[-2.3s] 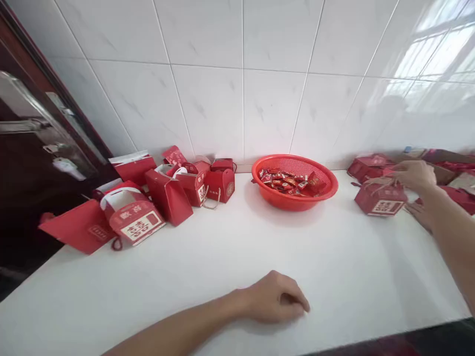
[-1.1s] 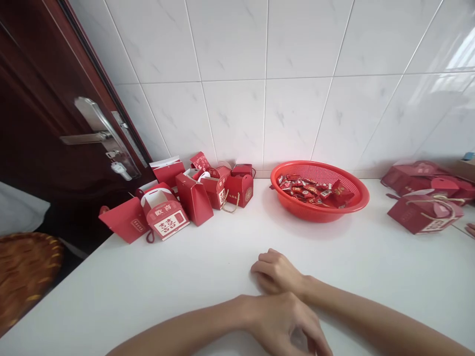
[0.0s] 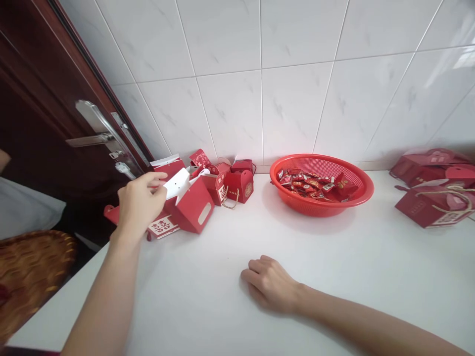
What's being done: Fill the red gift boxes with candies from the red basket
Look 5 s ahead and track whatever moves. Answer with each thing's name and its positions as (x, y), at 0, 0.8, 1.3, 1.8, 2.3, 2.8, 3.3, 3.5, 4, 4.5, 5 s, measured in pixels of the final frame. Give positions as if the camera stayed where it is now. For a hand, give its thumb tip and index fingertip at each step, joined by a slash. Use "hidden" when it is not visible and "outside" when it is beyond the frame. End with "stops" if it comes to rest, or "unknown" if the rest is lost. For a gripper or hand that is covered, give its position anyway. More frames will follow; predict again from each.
red gift box with oval window: (193, 205) (276, 228) (275, 230) (266, 230) (272, 235) (273, 235) stops
left hand: (160, 188)/(168, 178) (262, 195)/(272, 202) (255, 195)/(258, 179) (252, 212)/(254, 218) (256, 218)/(258, 220) (255, 216)/(255, 224) (257, 218)/(258, 225) stops
right hand: (254, 283)/(252, 288) (249, 276)/(248, 279) (249, 278)/(249, 280) (271, 247)/(262, 243) (291, 180)/(289, 173) (296, 183)/(291, 174) (299, 169)/(302, 167) (298, 171)/(304, 164) (291, 190)/(298, 186) (297, 194)/(296, 191) (292, 175)/(298, 173)

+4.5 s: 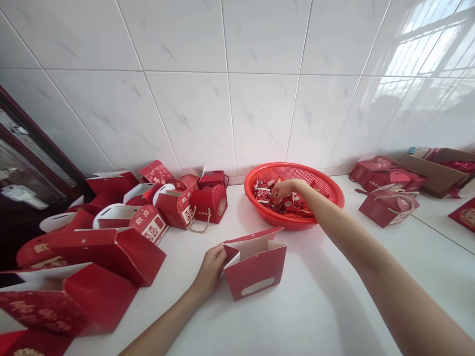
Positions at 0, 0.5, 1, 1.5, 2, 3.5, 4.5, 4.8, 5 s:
dark red candy packet with white label: hidden hidden (270, 172) (233, 231) (218, 230) (225, 235) stops
small orange-red candy: hidden (273, 179) (268, 164) (231, 218) (228, 221) (235, 239) stops
left hand: (235, 247)/(240, 256) (235, 246)/(239, 257) (234, 246)/(240, 250) (231, 242)/(234, 234) (217, 230)/(219, 237) (232, 241)/(229, 232) (232, 243)/(228, 232) (232, 243)/(228, 230) (233, 242)/(231, 233)
right hand: (276, 209)/(274, 204) (270, 189)/(275, 187) (263, 174)/(266, 171) (222, 230)/(230, 232) (224, 222)/(232, 221) (291, 215)/(284, 205) (297, 181)/(293, 175) (281, 214)/(269, 205) (281, 214)/(268, 207)

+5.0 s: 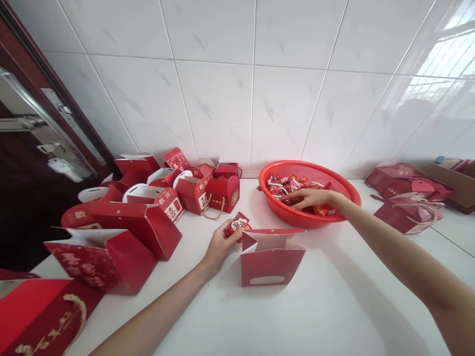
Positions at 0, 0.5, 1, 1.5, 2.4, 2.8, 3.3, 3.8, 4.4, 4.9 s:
red floral candy packet with pale edges: hidden hidden hidden hidden hidden hidden hidden hidden (291, 187) (256, 206)
left hand: (246, 230)/(243, 222) (246, 231)/(243, 221) (246, 232)/(242, 222) (247, 232)/(242, 221) (248, 232)/(245, 223) (248, 232)/(246, 224) (247, 232)/(246, 223) (247, 231)/(245, 223) (242, 227)/(238, 219) (240, 223)/(238, 220)
right hand: (293, 210)/(280, 202) (292, 196)/(294, 202) (291, 201)/(290, 205) (299, 189)/(291, 188) (293, 203)/(282, 203) (289, 185)/(286, 189) (289, 176)/(291, 175) (298, 183)/(295, 175) (292, 184)/(295, 185) (254, 196)/(261, 200)

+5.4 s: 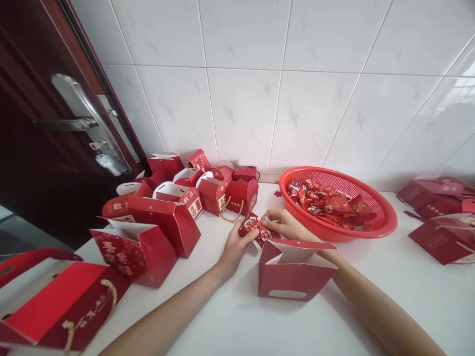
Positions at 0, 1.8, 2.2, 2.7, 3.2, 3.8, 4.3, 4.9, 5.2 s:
left hand: (257, 226)/(255, 217) (263, 234)/(256, 218) stops
right hand: (259, 220)/(265, 230) (321, 215)/(314, 215) (317, 202)/(318, 211) (319, 199)/(321, 200) (331, 199)/(323, 194) (314, 215)/(306, 223) (313, 206)/(300, 205) (300, 204)/(290, 207) (307, 186)/(294, 183)

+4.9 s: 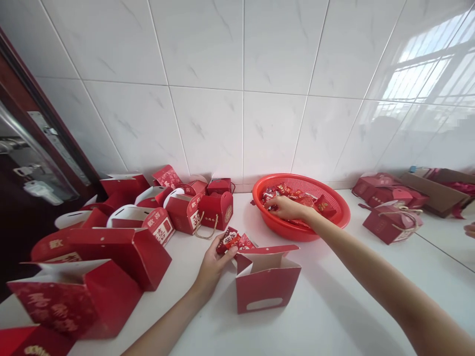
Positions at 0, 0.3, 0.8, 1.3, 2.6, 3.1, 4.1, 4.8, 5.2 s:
dark red candy packet with white label: (229, 239) (229, 238) (228, 239) (228, 241) (211, 217) (226, 231) (234, 236) (238, 240) (240, 246)
small orange-red candy: (232, 243) (233, 242) (235, 242) (235, 244) hidden (229, 240) (240, 244) (245, 247) (252, 256)
red floral candy packet with pale edges: (246, 243) (246, 242) (245, 242) (243, 244) (221, 229) (249, 254) (259, 262) (264, 255) (277, 231)
small black and red candy: hidden (271, 194) (281, 200) (285, 227) (274, 243) (277, 248) hidden hidden hidden
left hand: (239, 249)/(233, 232) (239, 249)/(234, 232) (240, 248)/(234, 233) (240, 249)/(233, 233) (215, 222)/(216, 217) (236, 248)/(230, 224) (250, 255)/(241, 230) (245, 249)/(242, 230) (249, 254)/(249, 235)
right hand: (274, 211)/(266, 216) (277, 194)/(266, 192) (281, 202)/(276, 185) (284, 237)/(285, 219) (284, 249)/(272, 246) (286, 246)/(269, 254) (276, 243)/(296, 264) (268, 252)/(299, 254) (281, 230)/(288, 240)

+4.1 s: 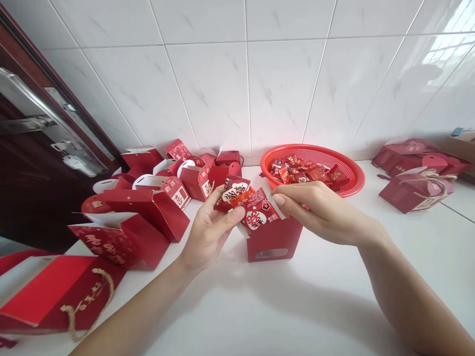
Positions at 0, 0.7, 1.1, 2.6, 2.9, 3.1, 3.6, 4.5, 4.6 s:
dark red candy packet with white label: (235, 191) (239, 197) (242, 202) (242, 203) (243, 204) (244, 205) (267, 192) hidden hidden
small orange-red candy: (240, 199) (247, 203) (253, 210) (265, 203) hidden hidden hidden hidden hidden
red floral candy packet with pale edges: (258, 214) (264, 209) (277, 187) hidden hidden hidden hidden hidden hidden
left hand: (249, 206)/(242, 187) (245, 204)/(244, 189) (250, 208)/(250, 194) (247, 209)/(251, 197) (248, 210)/(251, 198) (247, 209)/(253, 199) (253, 217)/(251, 198) (255, 223)/(269, 222) (259, 227)/(268, 222)
right hand: (275, 197)/(295, 217) (267, 204)/(298, 208) (280, 183)/(288, 196) (278, 205)/(278, 210) (283, 202)/(282, 209) (266, 211)/(263, 209) (273, 186)/(278, 194) (280, 213)/(269, 225) (274, 214)/(265, 224)

